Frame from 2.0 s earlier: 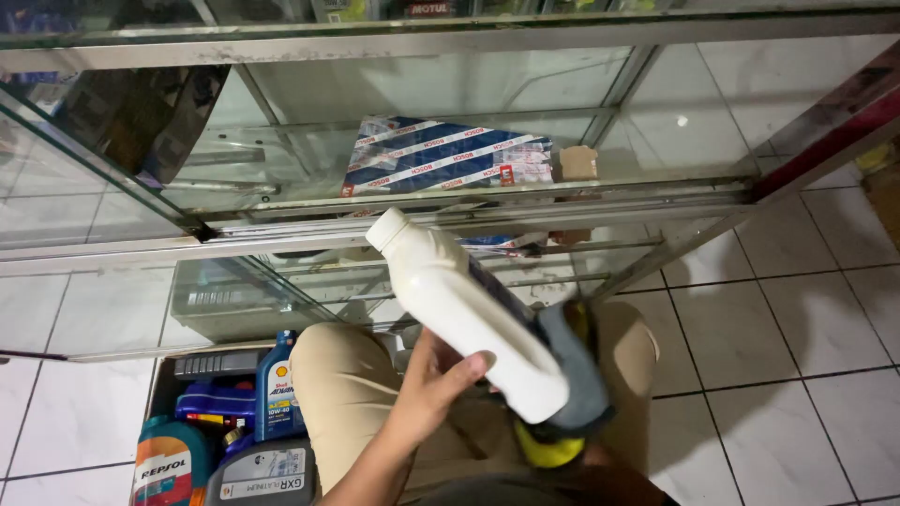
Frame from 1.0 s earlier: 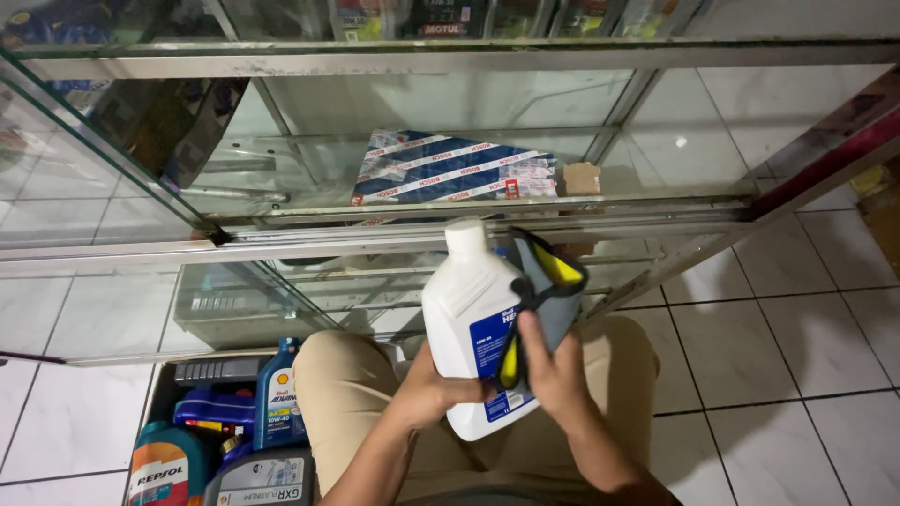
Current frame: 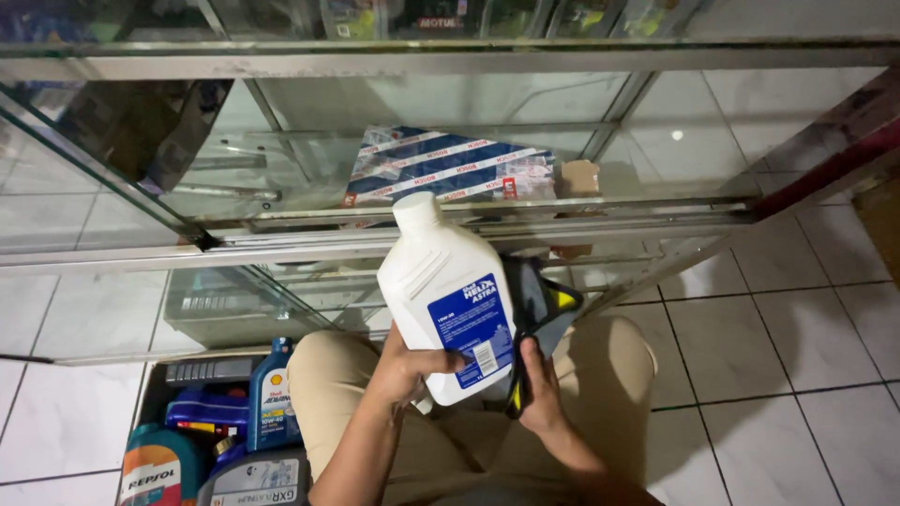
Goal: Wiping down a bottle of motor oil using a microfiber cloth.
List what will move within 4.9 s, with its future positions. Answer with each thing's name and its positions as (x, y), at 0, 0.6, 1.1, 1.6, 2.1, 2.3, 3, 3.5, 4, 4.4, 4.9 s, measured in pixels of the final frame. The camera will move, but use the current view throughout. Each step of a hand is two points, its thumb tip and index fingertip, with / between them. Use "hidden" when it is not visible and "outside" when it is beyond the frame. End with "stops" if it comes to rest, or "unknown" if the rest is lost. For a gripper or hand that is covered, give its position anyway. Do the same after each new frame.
white Shell Helix oil bottle: (450, 305) (480, 284) (444, 301) (441, 309) (459, 238) (453, 231) (453, 234) (456, 235) (448, 235) (451, 237) (451, 244)
gray and yellow microfiber cloth: (539, 316) (548, 333) (484, 380) (478, 318) (450, 243) (453, 239) (475, 245) (444, 235) (480, 269) (480, 223) (445, 198)
left hand: (452, 370)/(457, 295) (506, 358)/(419, 286) (446, 382)/(455, 319) (442, 380)/(453, 329) (434, 315)/(429, 271) (455, 318)/(432, 254) (448, 290)/(440, 261) (456, 313)/(447, 275) (463, 297)/(435, 254) (467, 298)/(446, 251) (464, 297)/(442, 260)
right hand: (517, 357)/(513, 342) (503, 370)/(511, 345) (470, 404)/(483, 356) (457, 358)/(470, 305) (436, 297)/(439, 230) (444, 294)/(435, 231) (483, 290)/(468, 242) (453, 275)/(407, 239) (483, 300)/(483, 253) (479, 259)/(477, 209) (447, 233)/(418, 187)

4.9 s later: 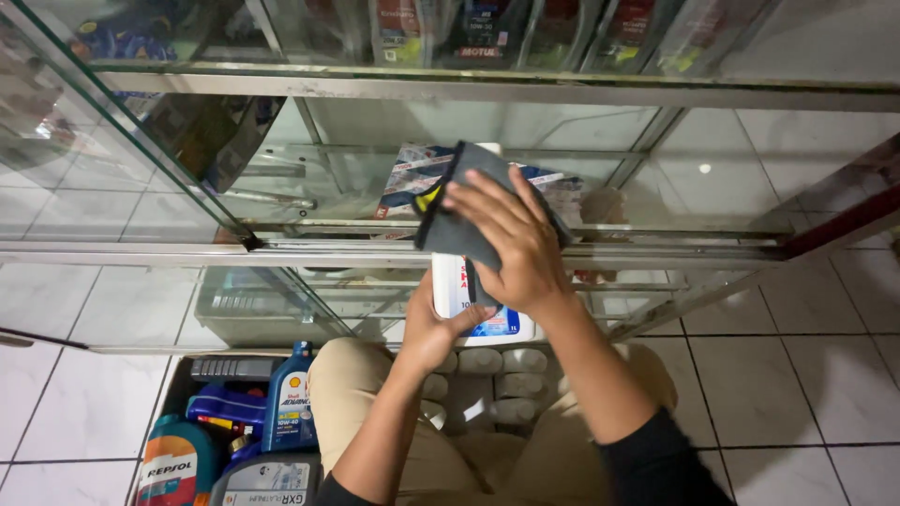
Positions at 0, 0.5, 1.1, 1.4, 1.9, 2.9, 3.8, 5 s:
white Shell Helix oil bottle: (478, 259) (471, 250) (474, 261) (475, 260) (488, 273) (491, 309) (458, 309) (517, 365)
gray and yellow microfiber cloth: (478, 214) (505, 235) (474, 217) (471, 182) (521, 349) (573, 357) (509, 435) (561, 381)
left hand: (489, 311)/(469, 273) (484, 304)/(465, 266) (481, 311)/(465, 270) (480, 305)/(468, 276) (492, 331)/(473, 290) (502, 371)/(479, 321) (497, 387)/(484, 333) (517, 439)/(520, 353)
right hand: (477, 248)/(453, 203) (519, 275)/(525, 226) (452, 250)/(434, 202) (464, 202)/(460, 172) (516, 367)/(527, 330) (539, 405)/(564, 377) (538, 426)/(549, 392) (537, 412)/(539, 367)

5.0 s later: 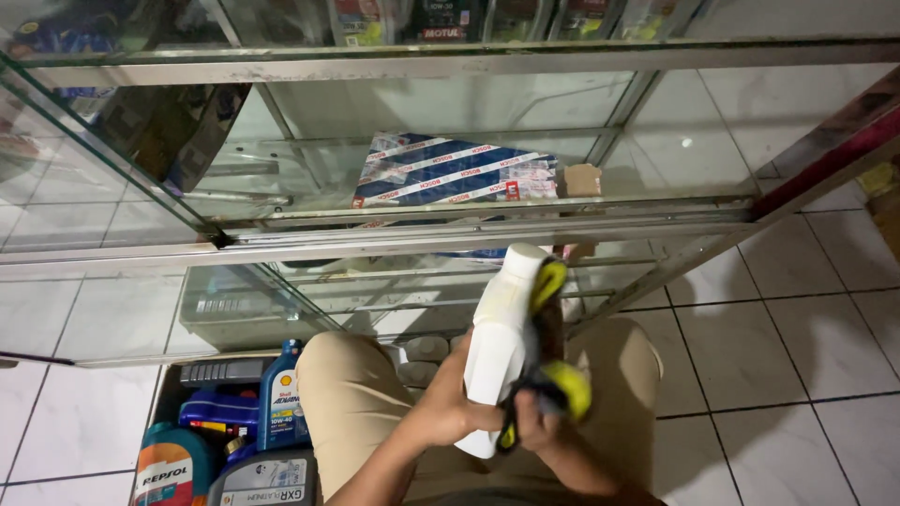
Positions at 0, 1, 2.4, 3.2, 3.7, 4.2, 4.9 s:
white Shell Helix oil bottle: (499, 346) (493, 330) (471, 269) (439, 226) (450, 228) (455, 227) (462, 227)
gray and yellow microfiber cloth: (541, 358) (553, 321) (548, 320) (458, 202) (446, 162) (474, 217) (476, 192)
left hand: (501, 418)/(502, 333) (483, 412)/(495, 331) (491, 351)/(436, 286) (463, 309)/(435, 257) (478, 306)/(446, 249) stops
right hand: (520, 390)/(520, 346) (524, 374)/(537, 341) (534, 333)/(528, 308) (452, 236)/(432, 189) (435, 186)/(420, 139) (454, 259)/(443, 182) (452, 230)/(465, 163)

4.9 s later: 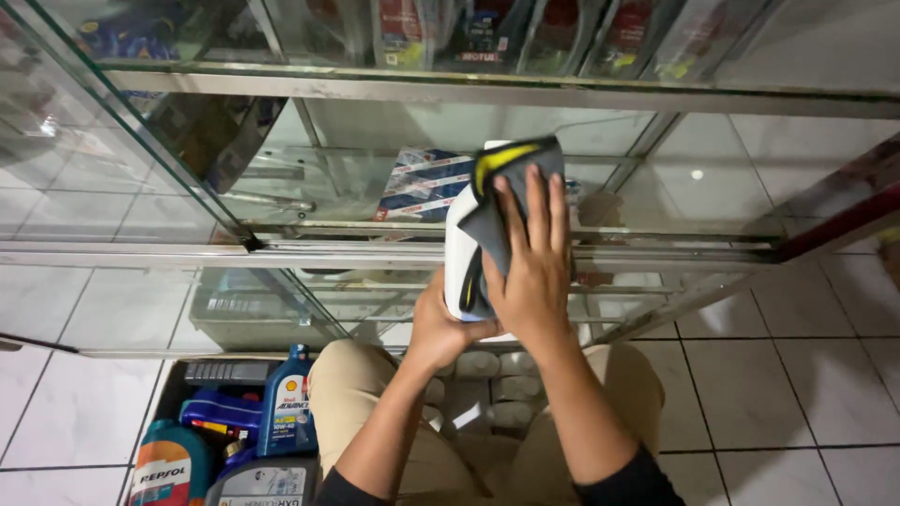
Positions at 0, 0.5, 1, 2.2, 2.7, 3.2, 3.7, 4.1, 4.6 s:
white Shell Helix oil bottle: (489, 243) (490, 246) (478, 284) (476, 323) (483, 324) (425, 300) (454, 329) (505, 366) (463, 332)
gray and yellow microfiber cloth: (510, 211) (525, 328) (557, 271) (570, 390) (586, 334) (497, 339) (553, 310) (544, 311) (520, 391)
left hand: (504, 325)/(473, 267) (504, 330)/(478, 277) (500, 371)/(479, 314) (482, 360)/(476, 329) (511, 368)/(492, 335) (428, 328)/(423, 299) (464, 351)/(463, 323) (505, 387)/(496, 340) (452, 335)/(439, 288)
right hand: (483, 246)/(502, 183) (512, 349)/(532, 309) (551, 285)/(527, 268) (508, 401)/(506, 384) (568, 355)/(557, 337) (485, 407)/(493, 346) (554, 318)/(546, 310) (548, 314)/(536, 306) (512, 389)/(504, 371)

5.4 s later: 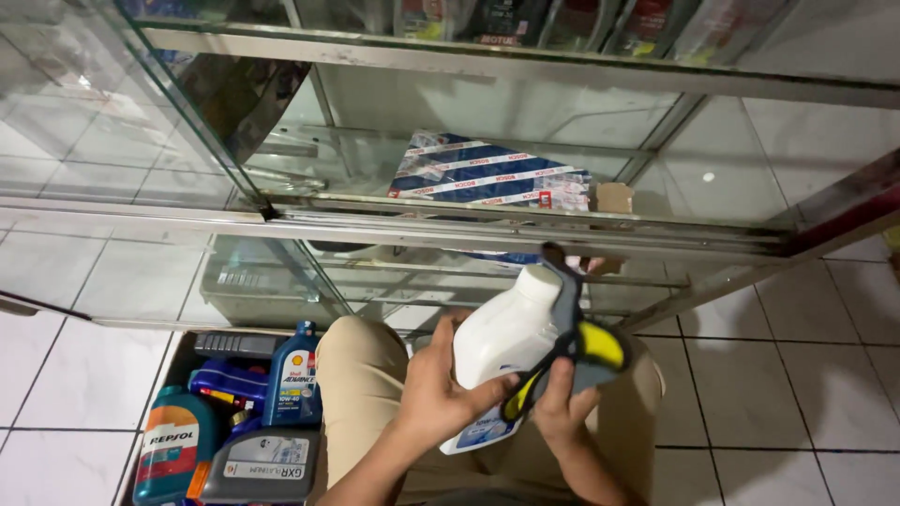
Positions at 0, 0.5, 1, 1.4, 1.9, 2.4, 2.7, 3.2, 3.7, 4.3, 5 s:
white Shell Helix oil bottle: (501, 354) (464, 357) (470, 348) (480, 353) (473, 307) (488, 329) (502, 337) (451, 294) (476, 291) (473, 272) (474, 266)
gray and yellow microfiber cloth: (574, 342) (489, 314) (504, 296) (540, 278) (538, 350) (549, 333) (570, 302) (536, 334) (515, 384) (502, 370) (488, 235)
left hand: (513, 379)/(478, 318) (469, 361)/(454, 341) (485, 369)/(468, 330) (493, 362)/(476, 321) (466, 315)/(461, 276) (488, 347)/(480, 302) (509, 361)/(492, 321) (439, 316)/(427, 274) (426, 302)/(466, 283) (462, 344)/(456, 286) (456, 305)/(464, 282)
right hand: (561, 359)/(564, 328) (456, 339)/(466, 302) (484, 307)/(496, 279) (546, 290)/(538, 287) (529, 367)/(529, 356) (535, 346)/(530, 332) (554, 320)/(547, 312) (527, 356)/(520, 349) (485, 385)/(514, 345) (493, 373)/(506, 366) (511, 250)/(484, 212)

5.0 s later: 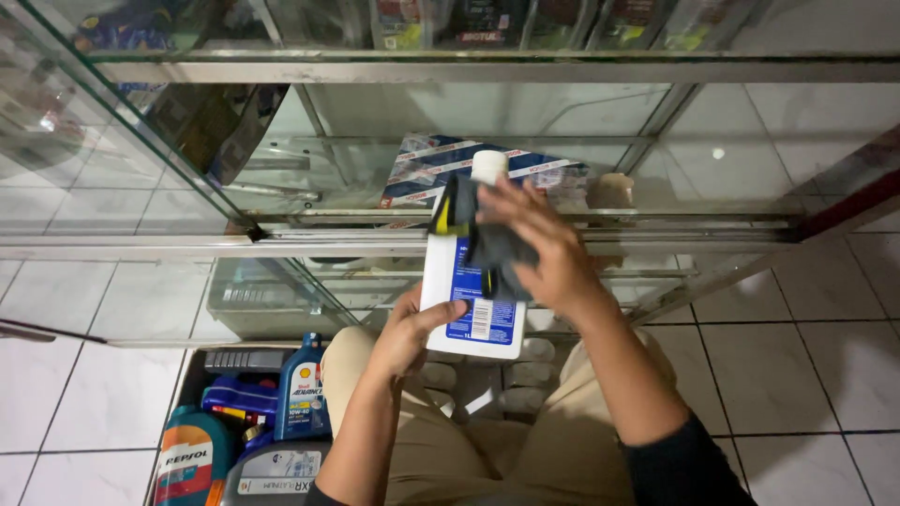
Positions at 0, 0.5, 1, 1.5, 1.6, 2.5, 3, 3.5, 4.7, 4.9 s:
white Shell Helix oil bottle: (475, 267) (484, 250) (474, 249) (467, 244) (472, 250) (471, 251) (489, 265) (478, 279) (519, 276) (555, 250)
gray and yellow microfiber cloth: (485, 236) (450, 249) (502, 218) (489, 254) (494, 216) (525, 310) (488, 383) (593, 327) (584, 316) (616, 311)
left hand: (458, 307)/(466, 284) (451, 306)/(462, 288) (463, 299)/(467, 279) (455, 295)/(462, 278) (460, 295)/(464, 278) (454, 282)/(470, 271) (466, 307)/(500, 301) (480, 332)/(482, 306) (499, 331)/(494, 295) (524, 341)/(478, 272)
right hand: (510, 250)/(479, 214) (435, 300)/(417, 250) (496, 248)/(508, 201) (491, 276)/(493, 228) (497, 236)/(505, 189) (510, 340)/(521, 314) (484, 390)/(488, 363) (534, 356)/(556, 326) (552, 335)/(554, 298) (567, 327)/(571, 303)

